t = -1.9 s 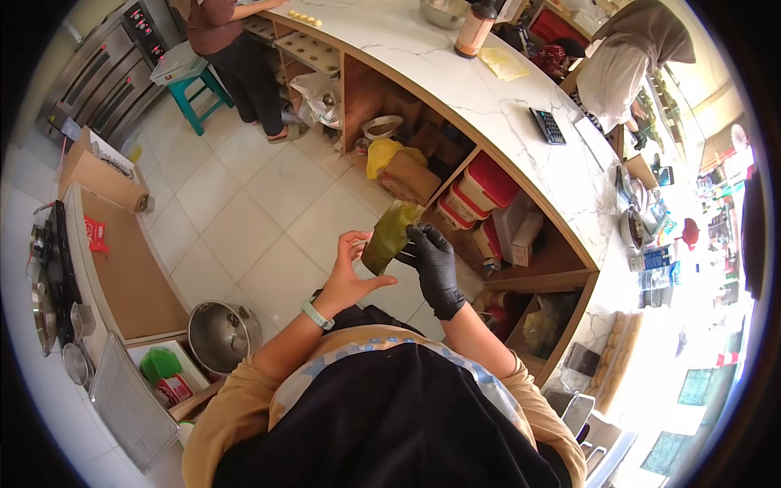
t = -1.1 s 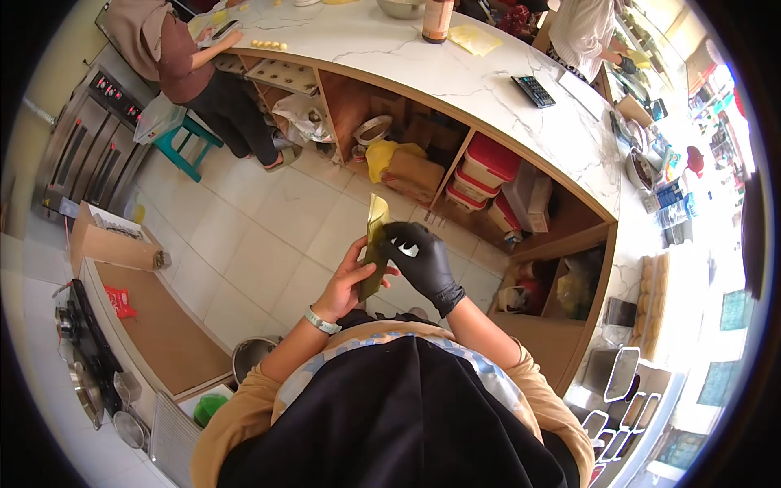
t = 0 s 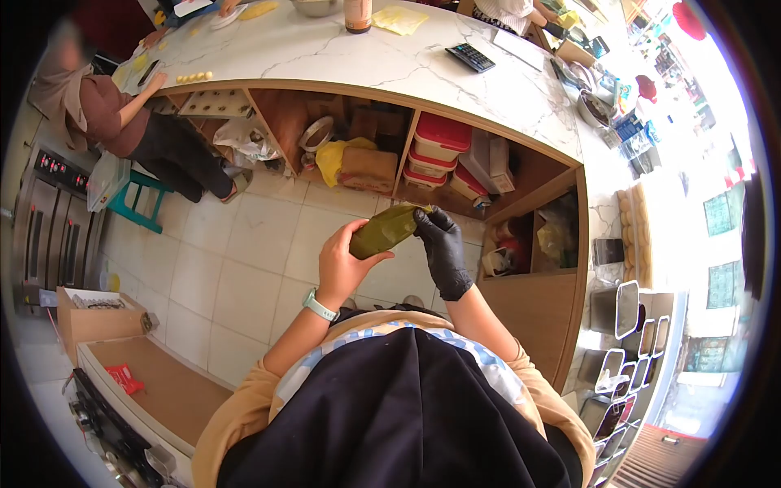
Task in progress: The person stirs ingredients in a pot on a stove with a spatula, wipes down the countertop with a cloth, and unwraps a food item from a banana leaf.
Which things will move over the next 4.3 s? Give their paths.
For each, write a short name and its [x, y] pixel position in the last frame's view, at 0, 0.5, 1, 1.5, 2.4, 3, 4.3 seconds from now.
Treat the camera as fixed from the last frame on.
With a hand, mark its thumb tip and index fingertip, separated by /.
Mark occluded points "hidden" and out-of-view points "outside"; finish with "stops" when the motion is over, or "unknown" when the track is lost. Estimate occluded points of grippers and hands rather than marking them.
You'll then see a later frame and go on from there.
banana leaf-wrapped snack: [386, 231] [381, 234] [382, 216] [372, 241] [362, 233] [450, 197] [403, 244]
left hand: [389, 253]/[365, 223] [390, 266]/[392, 249] [369, 230]/[365, 216] [340, 218]/[340, 215] [331, 213]/[339, 209] [267, 208]/[275, 209] [380, 272]/[384, 241]
right hand: [417, 216]/[413, 213] [402, 233]/[391, 217] [397, 241]/[384, 236] [412, 276]/[401, 275] [382, 245]/[370, 237] [479, 198]/[460, 172] [415, 204]/[415, 194]

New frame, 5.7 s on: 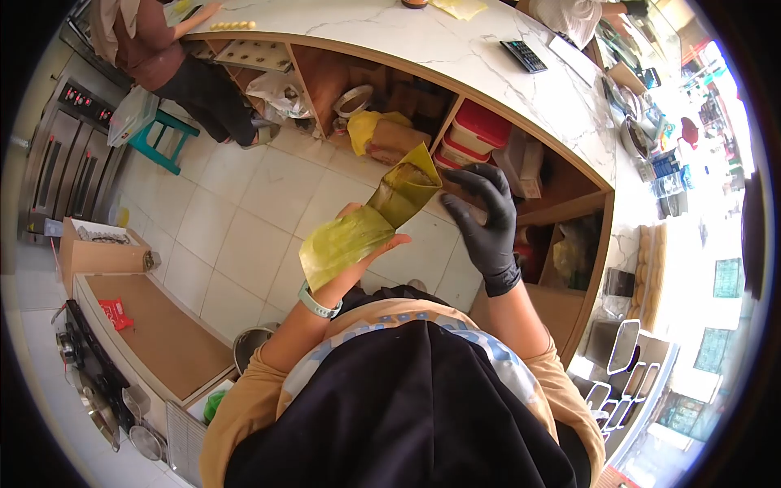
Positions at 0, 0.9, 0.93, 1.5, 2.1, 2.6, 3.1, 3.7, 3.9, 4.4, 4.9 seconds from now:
banana leaf-wrapped snack: [381, 215] [386, 213] [384, 213] [384, 250] [321, 229] [177, 283] [116, 315] [88, 250] [79, 226] [73, 246] [62, 296]
left hand: [404, 238]/[376, 229] [397, 246]/[389, 224] [397, 244]/[388, 222] [390, 253]/[388, 229] [337, 246]/[344, 240] [196, 290]/[185, 273] [127, 323]/[117, 312] [97, 260]/[94, 252] [84, 234]/[86, 229] [77, 252]/[78, 248] [63, 295]/[64, 293]
right hand: [450, 194]/[452, 182] [414, 244]/[424, 229] [413, 241]/[422, 225] [393, 206]/[391, 214] [370, 178]/[364, 170] [171, 268]/[161, 257] [109, 285]/[112, 290] [80, 231]/[79, 231] [75, 208]/[72, 208] [68, 231]/[64, 234] [58, 282]/[54, 286]

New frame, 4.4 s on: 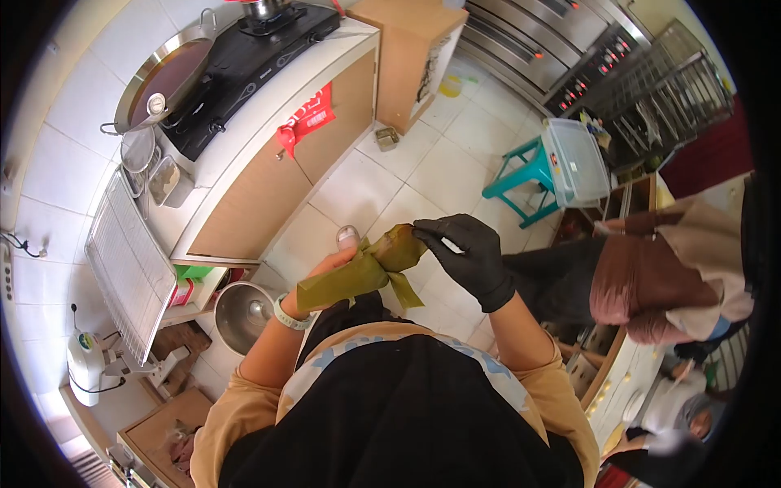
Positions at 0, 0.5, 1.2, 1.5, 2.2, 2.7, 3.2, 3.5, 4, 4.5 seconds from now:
banana leaf-wrapped snack: [381, 259] [298, 85] [308, 30] [344, 9] [384, 1] outside outside outside outside outside
left hand: [364, 276]/[377, 256] [298, 95]/[304, 98] [314, 31]/[317, 29] [346, 22]/[347, 21] [388, 10]/[382, 1] [383, 1]/outside outside outside outside outside
right hand: [424, 238]/[421, 224] [333, 65]/[325, 54] [340, 24]/[337, 16] outside outside outside outside outside outside outside

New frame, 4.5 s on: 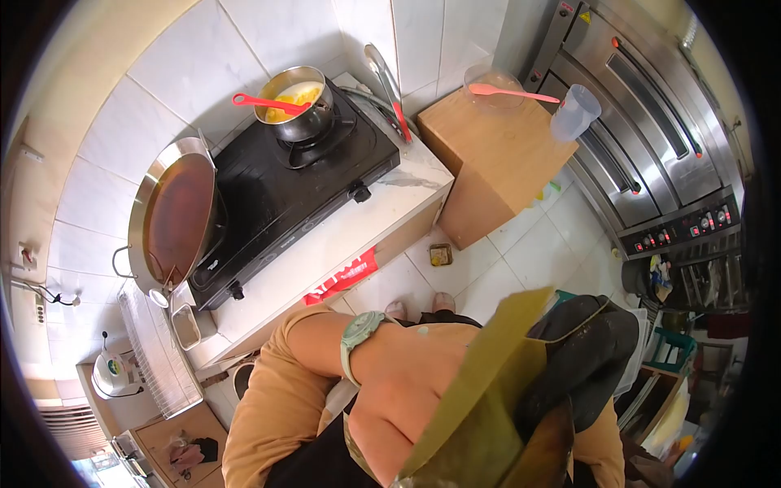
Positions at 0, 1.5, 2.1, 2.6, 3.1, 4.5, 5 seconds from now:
banana leaf-wrapped snack: [488, 421] [454, 227] [450, 254] [435, 251] [438, 247] [440, 272] [428, 248]
left hand: [411, 474]/[424, 453] [457, 246]/[441, 196] [451, 260]/[452, 215] [446, 259]/[450, 221] [437, 252]/[455, 216] [435, 273]/[455, 246] [422, 249]/[434, 215]
right hand: [502, 369]/[499, 347] [508, 196]/[493, 190] [472, 207]/[463, 206] [461, 205]/[451, 211] [453, 208]/[443, 210] [445, 218]/[439, 217] [456, 216]/[445, 212]

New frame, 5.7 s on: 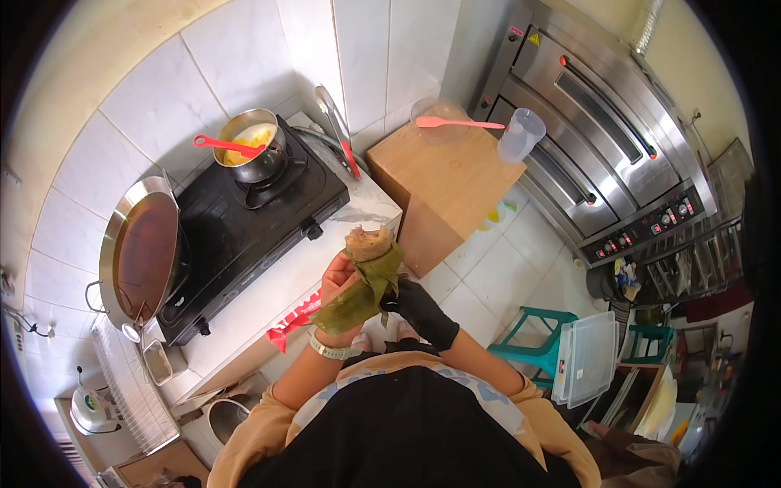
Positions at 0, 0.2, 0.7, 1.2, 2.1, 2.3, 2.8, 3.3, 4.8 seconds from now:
banana leaf-wrapped snack: [370, 266] [373, 270] [385, 259] [399, 266] [405, 269] [402, 273] [421, 289] [500, 315] [502, 373]
left hand: [360, 268]/[365, 242] [363, 272]/[367, 245] [371, 276]/[366, 258] [381, 286]/[375, 266] [388, 285]/[386, 265] [386, 285]/[385, 267] [398, 304]/[402, 287] [478, 319]/[492, 308] [491, 360]/[499, 360]
right hand: [387, 288]/[376, 283] [377, 296]/[372, 288] [404, 278]/[386, 269] [413, 280]/[398, 263] [414, 276]/[411, 254] [410, 282]/[412, 259] [424, 304]/[421, 292] [493, 329]/[497, 314] [491, 376]/[498, 368]

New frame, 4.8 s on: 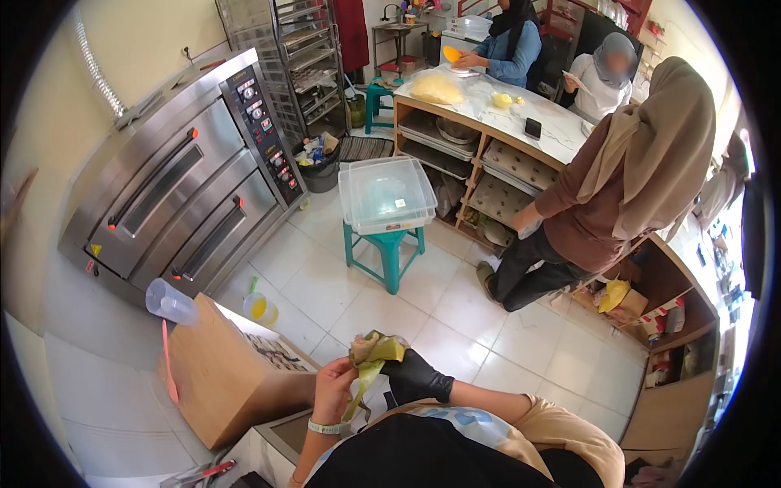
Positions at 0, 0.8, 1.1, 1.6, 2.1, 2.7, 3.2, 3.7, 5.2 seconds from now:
banana leaf-wrapped snack: [372, 353] [437, 348] [452, 338] [444, 360] [447, 360] [457, 349] [475, 343] [501, 339] [498, 337]
left hand: [357, 371]/[358, 360] [423, 368]/[423, 358] [438, 358]/[436, 346] [434, 382]/[433, 370] [437, 381]/[433, 368] [445, 369]/[444, 355] [460, 361]/[461, 348] [488, 353]/[489, 342] [489, 355]/[493, 338]
right hand: [375, 366]/[369, 355] [448, 361]/[440, 355] [463, 350]/[455, 345] [454, 373]/[445, 365] [452, 374]/[445, 365] [465, 364]/[457, 355] [484, 357]/[477, 348] [507, 354]/[500, 349] [506, 351]/[499, 346]

